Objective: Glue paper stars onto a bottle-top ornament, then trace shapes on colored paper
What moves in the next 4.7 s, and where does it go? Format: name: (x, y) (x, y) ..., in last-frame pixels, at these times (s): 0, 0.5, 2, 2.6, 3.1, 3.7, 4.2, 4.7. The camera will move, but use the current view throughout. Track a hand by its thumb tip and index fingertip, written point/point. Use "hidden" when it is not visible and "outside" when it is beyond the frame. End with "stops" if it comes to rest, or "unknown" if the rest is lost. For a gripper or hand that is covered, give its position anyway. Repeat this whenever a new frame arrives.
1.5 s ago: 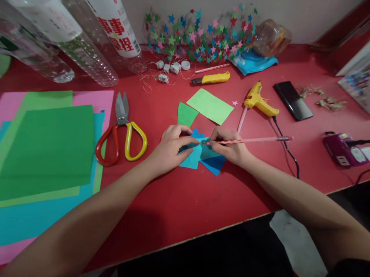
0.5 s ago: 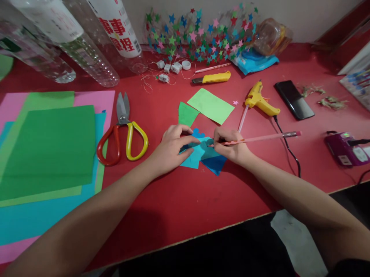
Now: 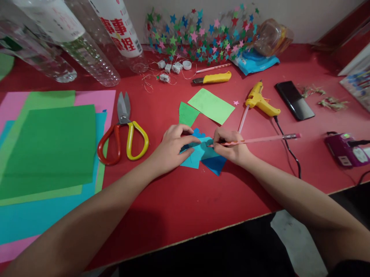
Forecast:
pink pencil: (254, 140) (245, 147) (251, 152) (252, 151) (252, 138) (247, 139) stops
left hand: (194, 147)/(200, 143) (194, 148)/(199, 142) (195, 147)/(199, 143) (190, 143)/(200, 140) (197, 149)/(199, 136) (195, 147)/(200, 136) (194, 148)/(200, 141) (194, 147)/(200, 140)
right hand: (215, 146)/(220, 147) (208, 146)/(213, 148) (211, 150)/(217, 152) (212, 143)/(214, 142) (214, 140)/(217, 141) (212, 147)/(214, 146) stops

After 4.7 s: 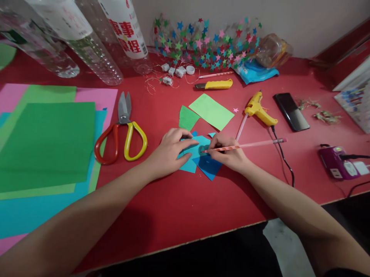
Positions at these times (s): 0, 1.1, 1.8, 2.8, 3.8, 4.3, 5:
pink pencil: (244, 146) (246, 147) (244, 146) (247, 145) (252, 143) (244, 148) (249, 149)

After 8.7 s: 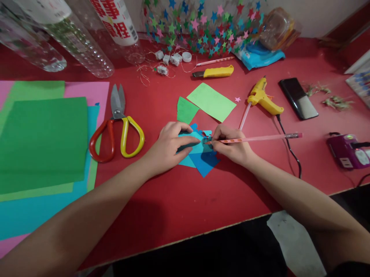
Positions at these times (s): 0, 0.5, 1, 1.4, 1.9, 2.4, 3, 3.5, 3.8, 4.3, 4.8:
pink pencil: (253, 139) (258, 139) (261, 138) (254, 144) (252, 147) (260, 144) (259, 148) (259, 150) (243, 161) (223, 166) (218, 165)
left hand: (192, 146)/(199, 143) (192, 146)/(200, 143) (192, 146)/(200, 143) (192, 146)/(200, 142) (192, 146)/(200, 142) (193, 146)/(199, 143) (193, 146)/(199, 142) (193, 146)/(200, 142) (198, 154)/(200, 133) (196, 156)/(201, 129) (195, 158)/(196, 118)
right hand: (214, 144)/(217, 144) (217, 146)/(220, 147) (219, 147)/(222, 148) (213, 147)/(217, 149) (211, 148)/(215, 149) (217, 144)/(221, 146) (215, 149)/(218, 150) (214, 147)/(217, 150) (213, 140)/(207, 136) (206, 148)/(203, 146) (205, 144)/(204, 143)

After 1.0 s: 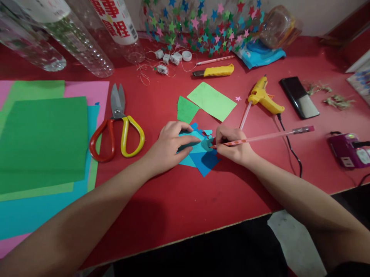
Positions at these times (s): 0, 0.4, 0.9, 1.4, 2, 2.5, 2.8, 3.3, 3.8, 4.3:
pink pencil: (262, 138) (255, 143) (253, 147) (261, 143) (259, 148) (260, 150) (244, 161) (223, 165) (218, 165) (232, 142)
turquoise paper scrap with a cut corner: (195, 142) (195, 142) (195, 142) (195, 142) (195, 142) (195, 142) (194, 143) (194, 144) (193, 140) (209, 97)
left hand: (193, 145)/(200, 142) (193, 145)/(200, 142) (193, 145)/(200, 142) (193, 145)/(200, 142) (193, 145)/(200, 142) (193, 145)/(200, 142) (198, 154)/(200, 133) (197, 156)/(201, 128) (196, 157)/(196, 117) (199, 158)/(200, 131)
right hand: (219, 147)/(222, 148) (213, 147)/(217, 148) (211, 147)/(215, 149) (218, 144)/(221, 145) (216, 149)/(219, 150) (215, 147)/(218, 149) (213, 139)/(208, 136) (206, 147)/(204, 145) (206, 144)/(204, 143) (220, 121)/(220, 118)

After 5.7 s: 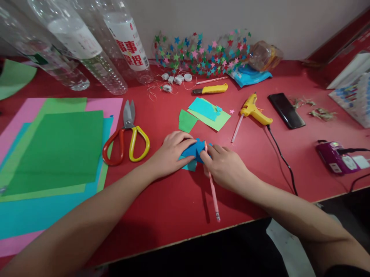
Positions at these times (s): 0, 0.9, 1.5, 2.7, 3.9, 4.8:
pink pencil: (212, 183) (217, 173) (225, 157) (236, 148) stops
dark blue paper scrap: (197, 151) (197, 151) (208, 134) (203, 153) stops
left hand: (196, 158)/(199, 143) (195, 155)/(198, 143) (183, 139)/(188, 128) (196, 158)/(195, 146) (193, 157)/(192, 146) (194, 157)/(190, 146)
right hand: (207, 160)/(204, 156) (205, 158)/(206, 152) (225, 138)/(220, 139) (201, 152)/(203, 151) (202, 152)/(206, 155) (203, 148)/(207, 150)

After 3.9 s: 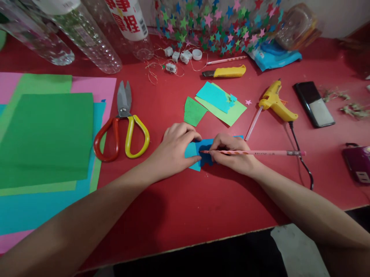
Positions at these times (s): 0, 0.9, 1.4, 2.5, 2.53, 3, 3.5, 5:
pink pencil: (253, 152) (254, 152) (262, 154) (251, 157) (251, 157) (260, 158) (257, 162) (264, 148)
right hand: (211, 152)/(216, 156) (213, 147)/(218, 149) (219, 152)/(222, 154) (209, 150)/(214, 154) (209, 149)/(215, 154) (215, 147)/(220, 151) (214, 152)/(217, 156) (221, 151)/(221, 150)

